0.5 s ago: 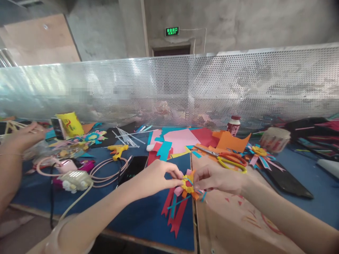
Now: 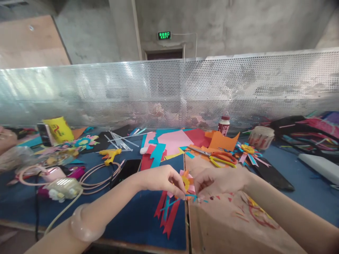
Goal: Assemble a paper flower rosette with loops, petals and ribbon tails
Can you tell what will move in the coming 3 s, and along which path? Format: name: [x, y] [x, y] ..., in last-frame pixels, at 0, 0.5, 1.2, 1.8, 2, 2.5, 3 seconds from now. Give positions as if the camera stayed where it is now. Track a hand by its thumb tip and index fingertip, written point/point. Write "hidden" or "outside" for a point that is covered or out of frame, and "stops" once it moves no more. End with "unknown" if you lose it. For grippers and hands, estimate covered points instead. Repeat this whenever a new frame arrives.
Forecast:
thin teal paper strip: [193, 197] [192, 182] [191, 170] [192, 170] [189, 168] [191, 170] [191, 171]
left hand: [185, 200]/[188, 200] [191, 186]/[190, 184] [192, 171]/[189, 172] [191, 170]/[189, 170] [190, 168]/[187, 159] [193, 169]/[186, 154] [194, 171]/[187, 159]
right hand: [199, 200]/[199, 202] [196, 190]/[194, 189] [193, 168]/[193, 174] [194, 169]/[192, 174] [193, 173]/[190, 177] [194, 176]/[192, 180] [194, 177]/[197, 182]

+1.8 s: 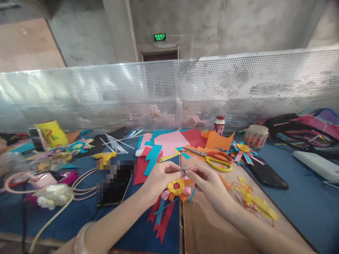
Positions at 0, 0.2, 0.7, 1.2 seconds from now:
left hand: [185, 173]/[182, 172] [183, 170]/[181, 161] [187, 171]/[180, 156] [187, 173]/[181, 160]
right hand: [187, 171]/[186, 176] [186, 175]/[184, 179] [188, 178]/[186, 182] [188, 180]/[191, 185]

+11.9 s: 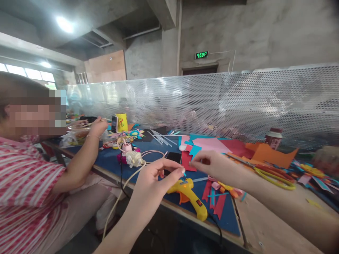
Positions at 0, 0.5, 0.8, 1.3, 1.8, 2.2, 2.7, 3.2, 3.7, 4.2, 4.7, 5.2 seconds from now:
thin teal paper strip: [184, 175] [217, 186] [222, 186] [223, 189] [225, 190] [224, 190] [224, 190] [224, 190] [224, 189] [232, 190] [254, 228] [272, 229]
left hand: [181, 170]/[182, 170] [217, 185]/[214, 186] [223, 186]/[220, 187] [221, 187]/[216, 177] [216, 182]/[211, 165] [217, 181]/[210, 164] [216, 184]/[210, 165] [216, 185]/[210, 164] [218, 185]/[210, 163] [224, 189]/[213, 165] [250, 214]/[231, 168] [273, 217]/[249, 175]
right hand: [190, 168]/[197, 176] [217, 188]/[213, 189] [221, 189]/[222, 192] [225, 190]/[224, 193] [225, 187]/[227, 195] [224, 186]/[225, 194] [223, 188]/[223, 194] [225, 190]/[226, 196] [226, 189]/[225, 193] [237, 185]/[233, 193] [266, 205]/[257, 210] [297, 225]/[291, 234]

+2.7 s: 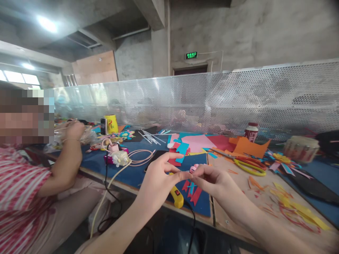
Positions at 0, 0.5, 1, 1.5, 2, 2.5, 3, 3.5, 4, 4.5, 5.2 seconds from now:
thin teal paper strip: [192, 178] [193, 178] [193, 177] [199, 178] [213, 207] [229, 206] [244, 203] [251, 204] [256, 209] stops
left hand: [185, 173]/[183, 158] [186, 174]/[184, 158] [188, 174]/[184, 157] [192, 177]/[187, 158] [211, 196]/[202, 159] [229, 196]/[217, 164] [246, 200]/[242, 185] [254, 203]/[248, 182] [258, 210]/[252, 187] [261, 209]/[249, 185] [260, 209]/[244, 181]
right hand: [190, 176]/[191, 182] [192, 178]/[194, 183] [194, 177]/[195, 181] [202, 173]/[201, 180] [221, 186]/[216, 192] [247, 201]/[243, 209] [250, 199]/[244, 207] [255, 203]/[250, 207] [257, 202]/[253, 207] [261, 201]/[260, 209] [261, 200]/[262, 208]

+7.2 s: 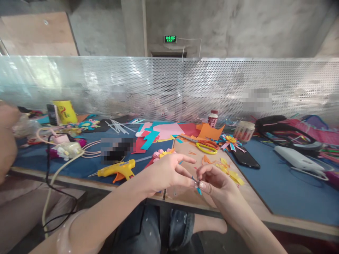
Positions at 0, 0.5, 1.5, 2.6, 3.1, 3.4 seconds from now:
thin teal paper strip: [198, 188] [198, 187] [190, 186] stops
left hand: [200, 187]/[197, 164] [199, 186]/[196, 162] [188, 187]/[193, 174] [186, 187]/[190, 182] stops
right hand: [198, 182]/[200, 178] [198, 183]/[200, 176] [209, 182]/[205, 185] [198, 189]/[192, 193] stops

